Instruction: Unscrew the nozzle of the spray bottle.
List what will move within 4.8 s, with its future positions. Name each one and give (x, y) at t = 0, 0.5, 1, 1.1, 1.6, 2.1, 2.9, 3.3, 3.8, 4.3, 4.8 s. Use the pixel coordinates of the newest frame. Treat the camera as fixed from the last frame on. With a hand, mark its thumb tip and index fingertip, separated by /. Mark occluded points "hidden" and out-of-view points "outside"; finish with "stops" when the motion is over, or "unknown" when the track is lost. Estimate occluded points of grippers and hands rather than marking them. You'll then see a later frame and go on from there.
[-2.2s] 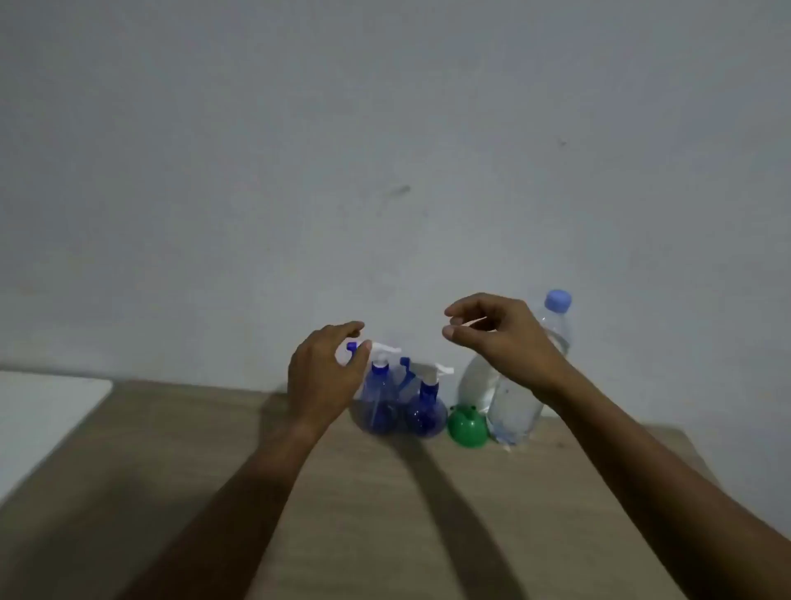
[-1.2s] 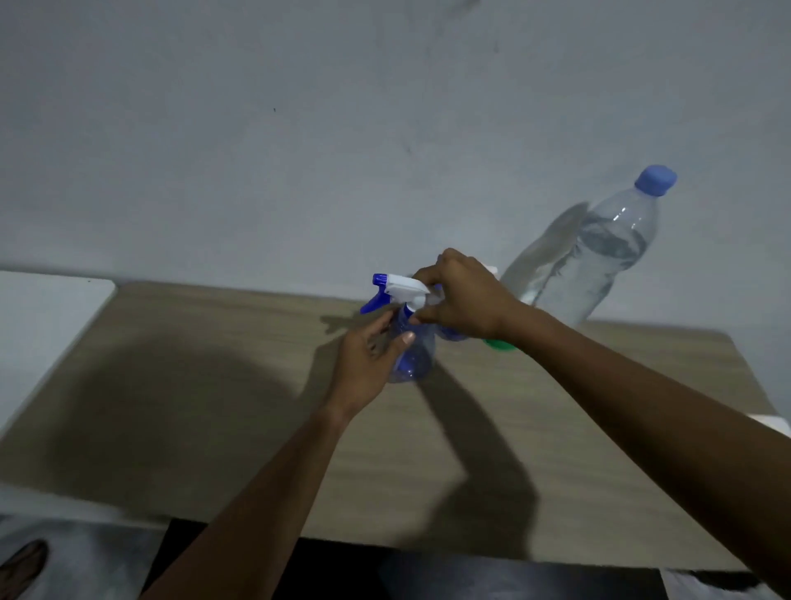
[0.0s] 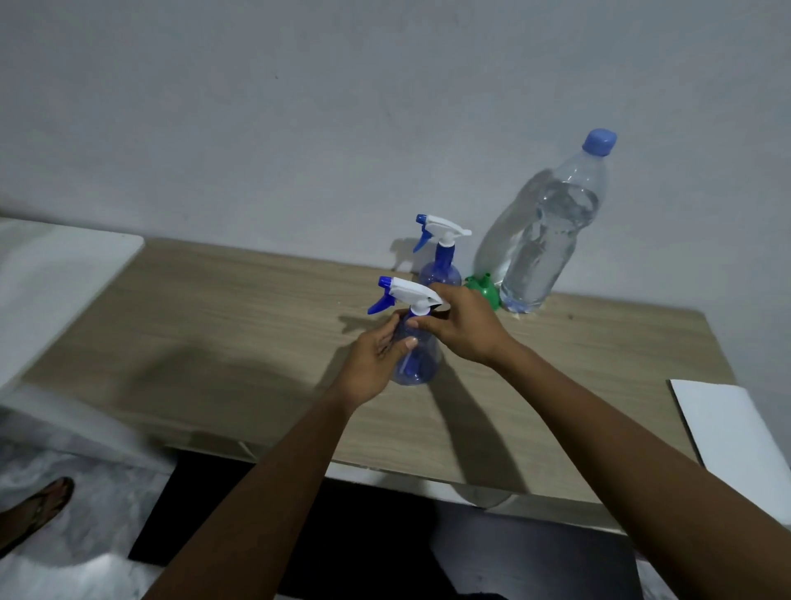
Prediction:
translucent blue spray bottle body: (417, 354) (416, 355) (416, 355) (414, 355) (413, 354) (411, 353) (410, 352) (411, 354) (412, 350) (394, 346) (400, 349)
white and blue spray nozzle with tube: (410, 296) (412, 296) (409, 293) (409, 292) (405, 295) (406, 296) (406, 294) (408, 291) (417, 253) (449, 250) (436, 329)
left hand: (410, 343)/(406, 313) (409, 343)/(410, 314) (409, 341)/(409, 311) (409, 342)/(406, 309) (407, 340)/(411, 317) (409, 340)/(413, 319) (409, 340)/(409, 310) (407, 341)/(406, 309) (407, 340)/(406, 310) (392, 337)/(389, 304) (396, 340)/(390, 309)
right hand: (409, 322)/(415, 312) (401, 319)/(418, 310) (404, 315)/(417, 307) (407, 319)/(420, 312) (399, 318)/(418, 304) (399, 318)/(415, 300) (414, 318)/(414, 305) (401, 324)/(422, 306) (422, 287)/(425, 284) (451, 273)/(456, 256) (433, 351)/(440, 344)

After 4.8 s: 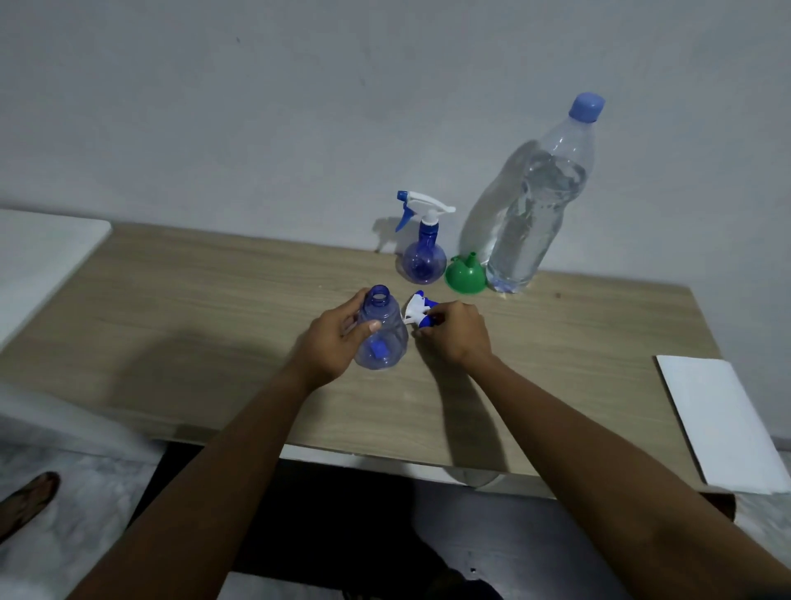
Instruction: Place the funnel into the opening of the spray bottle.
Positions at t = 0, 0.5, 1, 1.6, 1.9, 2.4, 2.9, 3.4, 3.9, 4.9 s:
translucent blue spray bottle body: (381, 333) (378, 333) (380, 334) (379, 335) (379, 334) (379, 333) (380, 338) (378, 339) (378, 334) (373, 317)
green funnel: (466, 275) (460, 269) (457, 275) (437, 254) (422, 258) (390, 250) (378, 275) stops
left hand: (377, 323)/(371, 291) (388, 328)/(378, 285) (382, 331)/(387, 297) (386, 330)/(388, 297) (383, 328)/(389, 294) (380, 329)/(386, 299) (382, 327)/(384, 304) (383, 326)/(386, 303) (392, 329)/(364, 289) (569, 172)/(547, 142)
right hand: (417, 334)/(425, 327) (445, 287)/(458, 277) (467, 272)/(470, 264) (461, 276)/(470, 278) (428, 290)/(433, 284) (398, 290)/(394, 278) (381, 303)/(379, 287) (387, 309)/(383, 290) (414, 313)/(415, 296) (577, 101)/(583, 100)

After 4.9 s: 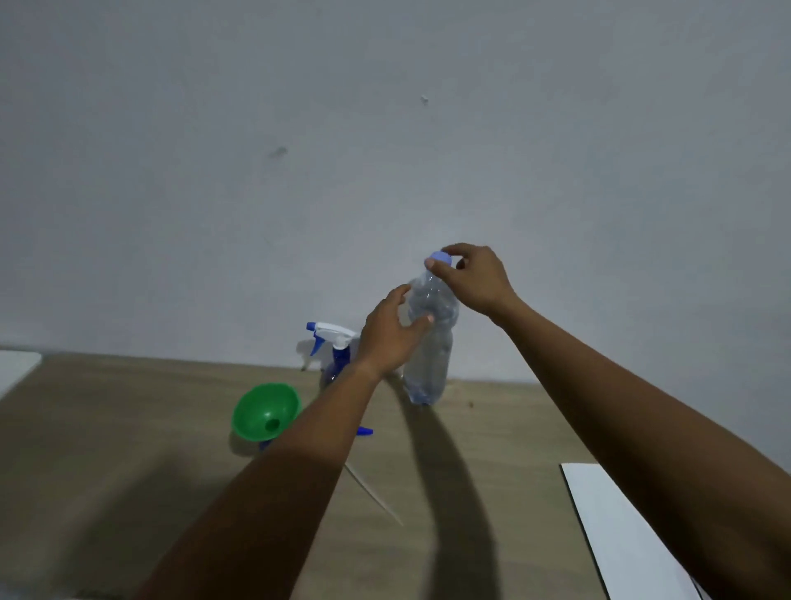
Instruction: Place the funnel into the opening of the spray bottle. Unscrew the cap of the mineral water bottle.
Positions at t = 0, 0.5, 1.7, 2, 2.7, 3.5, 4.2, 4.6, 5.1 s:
large clear mineral water bottle: (430, 336) (445, 371) (441, 443) (444, 447) (443, 440) (443, 438) (442, 442) (444, 436) (442, 430)
light blue bottle cap: (440, 260) (467, 294) (461, 358) (465, 362) (460, 355) (462, 356) (461, 355) (497, 342) (480, 514)
left hand: (432, 312)/(417, 285) (462, 347)/(443, 304) (453, 418)/(438, 362) (457, 419)/(440, 361) (455, 417)/(435, 360) (455, 419)/(434, 363) (454, 421)/(436, 361) (456, 418)/(436, 354) (460, 425)/(438, 365)
right hand: (428, 259)/(441, 254) (456, 297)/(465, 299) (440, 370)/(456, 357) (449, 368)/(458, 360) (442, 367)/(452, 355) (441, 369)/(458, 352) (449, 368)/(454, 356) (493, 348)/(488, 335) (477, 520)/(481, 513)

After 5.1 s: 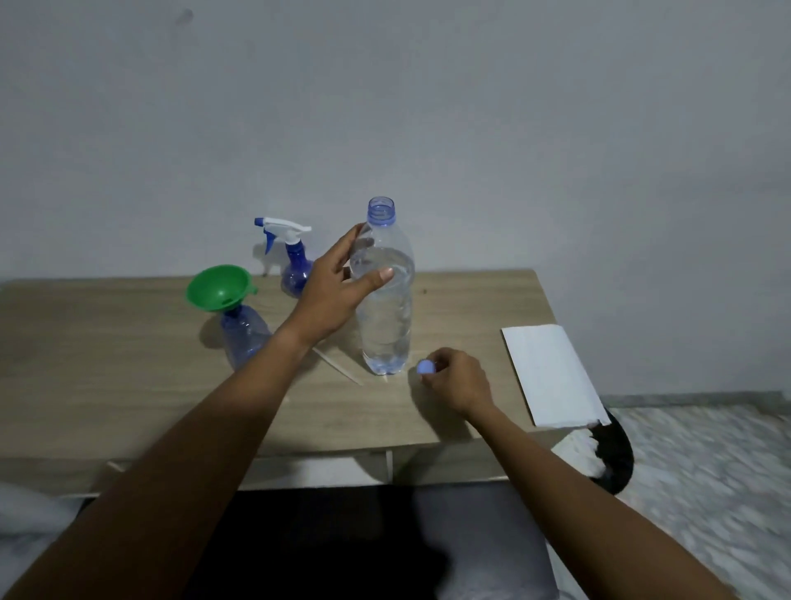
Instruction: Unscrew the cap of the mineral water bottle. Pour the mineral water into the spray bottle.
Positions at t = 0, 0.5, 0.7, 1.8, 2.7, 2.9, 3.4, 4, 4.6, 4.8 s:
translucent blue spray bottle body: (245, 334) (245, 334) (245, 334) (237, 350) stops
large clear mineral water bottle: (384, 296) (385, 296) (387, 298) (331, 320) (335, 332) (341, 335) (352, 338) (356, 336) (365, 333) (365, 332)
light blue bottle cap: (425, 367) (426, 387) stops
left hand: (389, 274)/(369, 227) (390, 277)/(368, 226) (381, 284)/(359, 234) (251, 338)/(243, 324) (239, 341)/(245, 325) stops
right hand: (422, 372)/(426, 367) (400, 356)/(427, 316) (364, 321)/(411, 247) (289, 309)/(310, 245) (291, 329)/(276, 286) (295, 332)/(273, 291) (295, 332)/(275, 291) (288, 331)/(282, 303) (290, 327)/(292, 302) (290, 323)/(293, 299)

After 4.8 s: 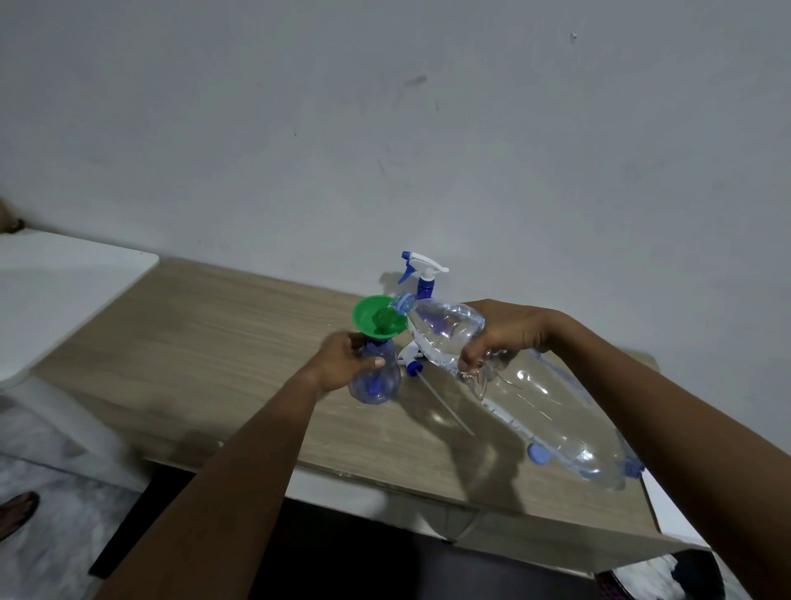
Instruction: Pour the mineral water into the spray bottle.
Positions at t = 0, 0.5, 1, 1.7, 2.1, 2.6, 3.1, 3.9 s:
large clear mineral water bottle: (514, 387) (515, 389) (517, 390) (517, 391) (504, 381) (489, 328) (532, 332) (539, 330)
right hand: (458, 364)/(451, 339) (459, 367)/(454, 345) (460, 369)/(457, 348) (461, 371)/(452, 348) (464, 365)/(447, 326) (462, 329)/(507, 279) (508, 320)/(570, 291) (445, 377)/(460, 370)

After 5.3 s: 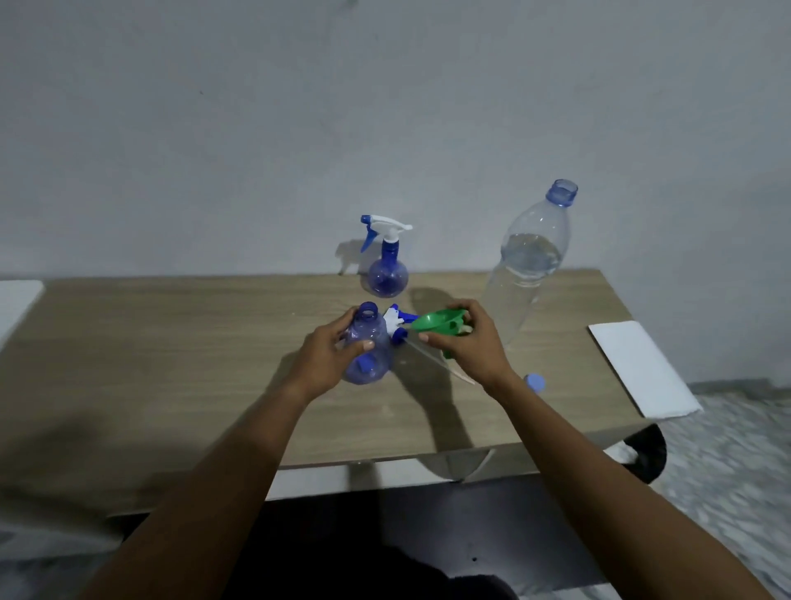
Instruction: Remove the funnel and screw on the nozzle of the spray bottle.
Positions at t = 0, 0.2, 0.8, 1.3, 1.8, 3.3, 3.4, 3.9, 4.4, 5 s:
white and blue spray nozzle with tube: (395, 322) (395, 322) (395, 322) (395, 322) (395, 320) (423, 177) (413, 180) (375, 270) (366, 290) (364, 288)
green funnel: (440, 323) (443, 355) (425, 367) stops
right hand: (419, 339)/(445, 311) (422, 377)/(444, 340) (428, 385)/(426, 345) (429, 395)/(434, 337) (398, 329)/(408, 328) (427, 210)/(414, 204) (416, 213)/(406, 207) (379, 302)/(371, 290) (370, 317)/(367, 301) (369, 316)/(357, 308)

